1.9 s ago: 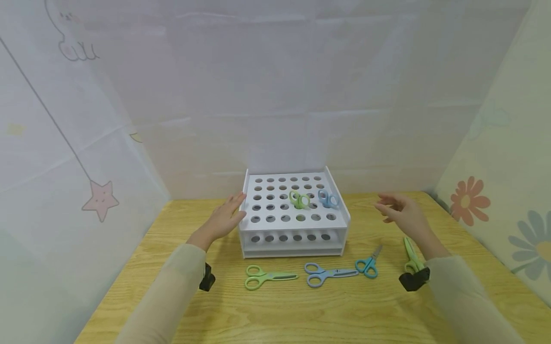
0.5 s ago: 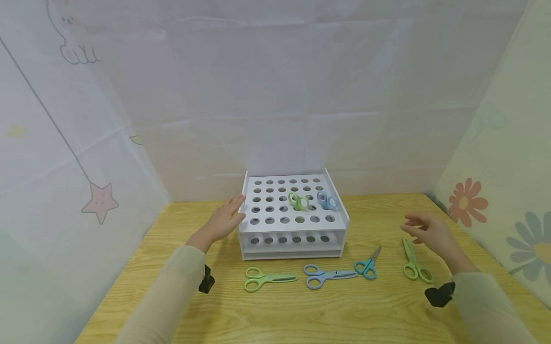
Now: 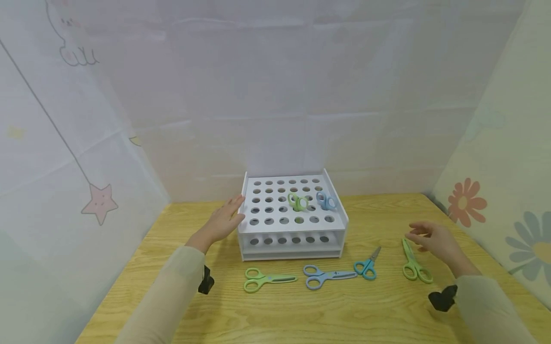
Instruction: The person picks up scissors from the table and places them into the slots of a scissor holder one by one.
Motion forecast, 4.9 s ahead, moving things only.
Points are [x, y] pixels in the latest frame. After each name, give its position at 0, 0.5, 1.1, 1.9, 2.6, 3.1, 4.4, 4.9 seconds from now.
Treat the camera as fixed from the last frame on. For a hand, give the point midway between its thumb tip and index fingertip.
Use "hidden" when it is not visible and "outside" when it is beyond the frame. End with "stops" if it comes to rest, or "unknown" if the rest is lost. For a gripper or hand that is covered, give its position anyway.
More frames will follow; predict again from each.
light green scissors: [413, 264] [413, 264] [413, 264] [413, 263] [412, 261] [409, 255] [397, 234] [391, 222]
right hand: [414, 232] [415, 239] [416, 249] [416, 253] [414, 256] [411, 247] [399, 223] [396, 217]

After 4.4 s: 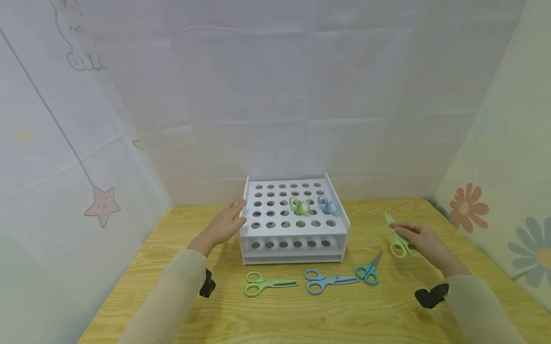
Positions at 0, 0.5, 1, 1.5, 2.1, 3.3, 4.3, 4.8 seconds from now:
light green scissors: [399, 238] [393, 227] [392, 217] [398, 212] [405, 205] [390, 203] [369, 196] [360, 193]
right hand: [401, 228] [397, 221] [397, 214] [398, 212] [409, 207] [400, 205] [386, 198] [377, 186]

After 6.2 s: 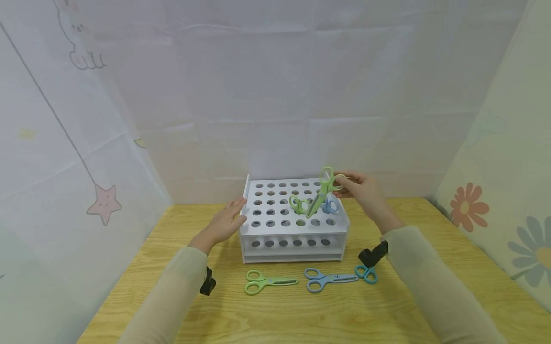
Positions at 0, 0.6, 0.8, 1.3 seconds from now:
light green scissors: [324, 191] [309, 187] [303, 186] [289, 188]
right hand: [341, 176] [329, 171] [321, 171] [303, 171]

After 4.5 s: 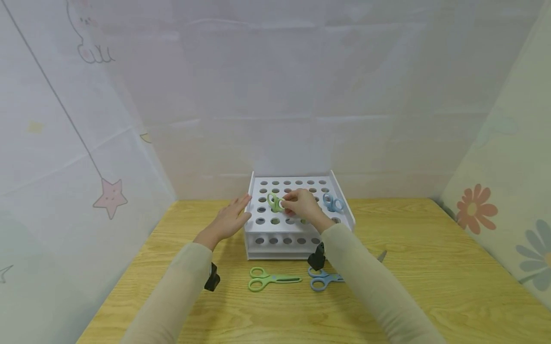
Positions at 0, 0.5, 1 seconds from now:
right hand: [287, 203] [289, 203] [301, 197]

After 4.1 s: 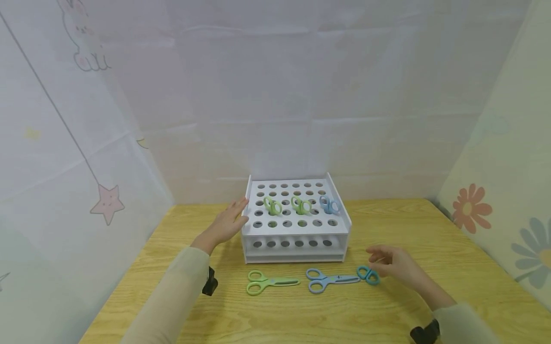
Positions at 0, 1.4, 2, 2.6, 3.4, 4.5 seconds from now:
small teal scissors: [371, 270] [373, 267] [372, 261] [380, 238] [377, 202] [361, 192]
right hand: [374, 259] [378, 288] [382, 275] [391, 245] [391, 203] [381, 186]

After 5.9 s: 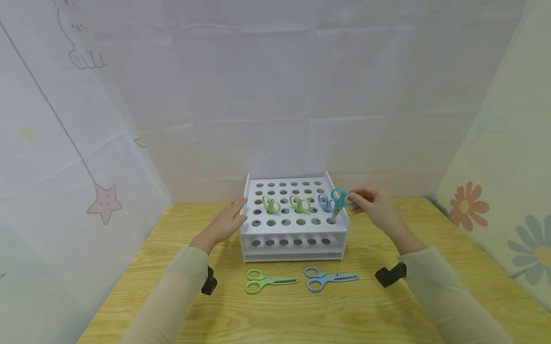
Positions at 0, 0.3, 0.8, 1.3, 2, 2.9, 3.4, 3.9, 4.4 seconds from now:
small teal scissors: [339, 204] [337, 208] [334, 213] stops
right hand: [355, 196] [352, 199] [346, 205] [344, 210] stops

